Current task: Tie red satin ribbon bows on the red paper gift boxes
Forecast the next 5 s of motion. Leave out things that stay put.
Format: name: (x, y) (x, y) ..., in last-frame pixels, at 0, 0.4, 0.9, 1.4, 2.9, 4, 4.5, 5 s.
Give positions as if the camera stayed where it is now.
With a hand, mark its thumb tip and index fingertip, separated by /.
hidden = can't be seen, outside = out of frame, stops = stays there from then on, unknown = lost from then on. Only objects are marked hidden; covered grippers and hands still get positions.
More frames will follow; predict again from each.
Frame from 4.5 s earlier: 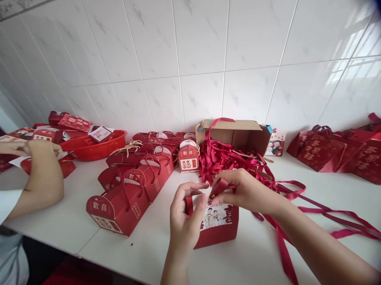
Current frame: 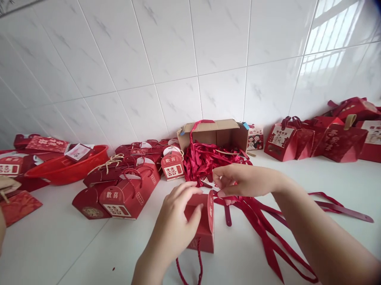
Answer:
red gift box with rope handle and rounded flaps: (201, 222) (204, 227) (206, 230) (207, 229) (198, 226) (203, 227) (203, 226) (206, 224)
red satin ribbon: (247, 207) (236, 209) (231, 210) (233, 212) (229, 217) (212, 234) (211, 233) (181, 207)
left hand: (197, 204)/(203, 194) (201, 214)/(205, 202) (199, 212)/(206, 205) (199, 210)/(208, 207) (175, 206)/(179, 198) (178, 202)/(183, 196) (182, 202)/(182, 198) (98, 220)/(84, 217)
right hand: (220, 197)/(225, 191) (216, 206)/(218, 196) (212, 202)/(214, 196) (211, 204)/(214, 199) (209, 169)/(210, 183) (194, 203)/(197, 213) (191, 202)/(192, 212) (205, 170)/(204, 170)

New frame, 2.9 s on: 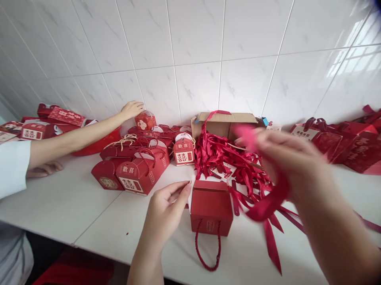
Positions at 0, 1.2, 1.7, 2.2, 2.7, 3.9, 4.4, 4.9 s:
red gift box with rope handle and rounded flaps: (211, 208) (215, 210) (215, 209) (219, 207) stops
red satin ribbon: (271, 198) (231, 216) (229, 215) (199, 187) (218, 186) (218, 184) (218, 184) (198, 179)
bunch of loose red satin ribbons: (283, 215) (283, 215) (283, 215) (283, 215) (283, 215) (263, 173) (251, 171) (262, 173)
left hand: (193, 185)/(194, 180) (196, 183)/(199, 179) (198, 183)/(197, 180) (122, 186)/(108, 181) (199, 184)/(195, 196) (185, 180)/(183, 182) (178, 185)/(176, 191) (188, 189)/(186, 177)
right hand: (240, 152)/(236, 167) (209, 186)/(211, 196) (207, 185)/(206, 195) (229, 155)/(225, 156) (246, 194)/(242, 184) (233, 183)/(236, 179) (238, 150)/(248, 162) (253, 221)/(239, 217)

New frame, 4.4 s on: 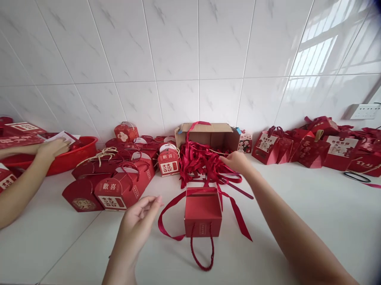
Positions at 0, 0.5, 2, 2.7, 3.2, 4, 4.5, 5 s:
red gift box with rope handle and rounded flaps: (203, 212) (203, 212) (203, 212) (203, 212) (203, 212) (207, 219) (215, 227) (216, 228)
red satin ribbon: (201, 191) (183, 189) (202, 189) (202, 190) (206, 191) (208, 196) (215, 206) (217, 207)
bunch of loose red satin ribbons: (229, 176) (238, 181) stops
left hand: (165, 197)/(163, 203) (175, 199)/(172, 188) (173, 189)/(173, 195) (176, 189)/(171, 191) (167, 160)/(168, 163) (196, 133)/(194, 133) (196, 141)/(193, 141) (196, 137)/(193, 141)
right hand: (218, 158)/(227, 167) (231, 219)/(221, 218) (229, 184)/(244, 193) (237, 181)/(239, 181) (247, 157)/(242, 156) (235, 132)/(229, 145) (239, 136)/(231, 149) (243, 132)/(233, 142)

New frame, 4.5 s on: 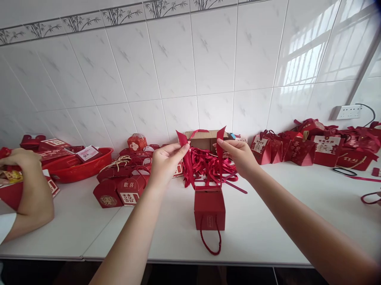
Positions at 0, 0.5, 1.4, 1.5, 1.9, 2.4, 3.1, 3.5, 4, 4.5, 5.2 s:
red satin ribbon: (206, 188) (207, 188) (199, 151) (199, 152) (196, 160) (198, 161) (206, 194) (206, 200) stops
left hand: (190, 145)/(190, 145) (190, 142)/(189, 145) (203, 152)/(187, 150) (204, 154)/(188, 149) (196, 157)/(194, 150) (198, 153)/(201, 148) (161, 209)/(168, 203) (154, 217)/(157, 211) (194, 201)/(194, 198) (198, 204)/(199, 199) (201, 206)/(195, 210)
right hand: (218, 140)/(216, 149) (221, 138)/(217, 145) (203, 150)/(197, 151) (202, 153)/(198, 157) (205, 158)/(197, 162) (206, 160)/(197, 159) (251, 197)/(257, 204) (262, 203)/(270, 213) (217, 201)/(214, 188) (213, 207)/(206, 200) (213, 197)/(228, 205)

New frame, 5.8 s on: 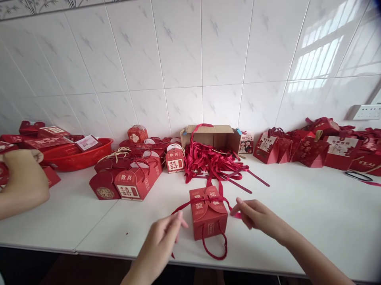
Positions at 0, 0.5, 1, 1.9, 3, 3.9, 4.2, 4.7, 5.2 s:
red gift box with rope handle and rounded flaps: (208, 213) (208, 215) (211, 220) (210, 215) (209, 216) (205, 216) (204, 216) (204, 216) (204, 221)
red satin ribbon: (208, 199) (206, 197) (209, 185) (205, 198) (193, 192) (206, 201) (208, 202) (204, 200) (207, 184)
left hand: (181, 213)/(178, 234) (176, 174)/(178, 175) (197, 150)/(199, 150) (202, 201)/(191, 207) (195, 193)/(191, 199) (192, 199)/(196, 197) (189, 200)/(181, 201) (170, 169)/(170, 170) (205, 144)/(209, 142)
right hand: (235, 199)/(235, 219) (236, 170)/(232, 173) (218, 149)/(216, 149) (211, 209)/(204, 184) (199, 215)/(196, 192) (222, 204)/(231, 210) (233, 202)/(243, 222) (252, 166)/(233, 164) (234, 146)/(211, 139)

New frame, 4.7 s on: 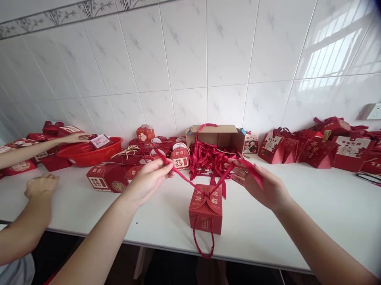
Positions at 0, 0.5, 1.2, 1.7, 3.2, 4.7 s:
red satin ribbon: (207, 193) (209, 177) (205, 193) (205, 190) (208, 194) (206, 196)
left hand: (176, 165)/(176, 165) (208, 142)/(212, 140) (203, 193)/(199, 197) (207, 189)/(201, 195) (176, 155)/(177, 154) (196, 192)/(189, 195)
right hand: (251, 163)/(234, 161) (233, 144)/(213, 138) (209, 202)/(208, 187) (203, 203)/(201, 194) (243, 156)/(249, 154) (215, 191)/(214, 189)

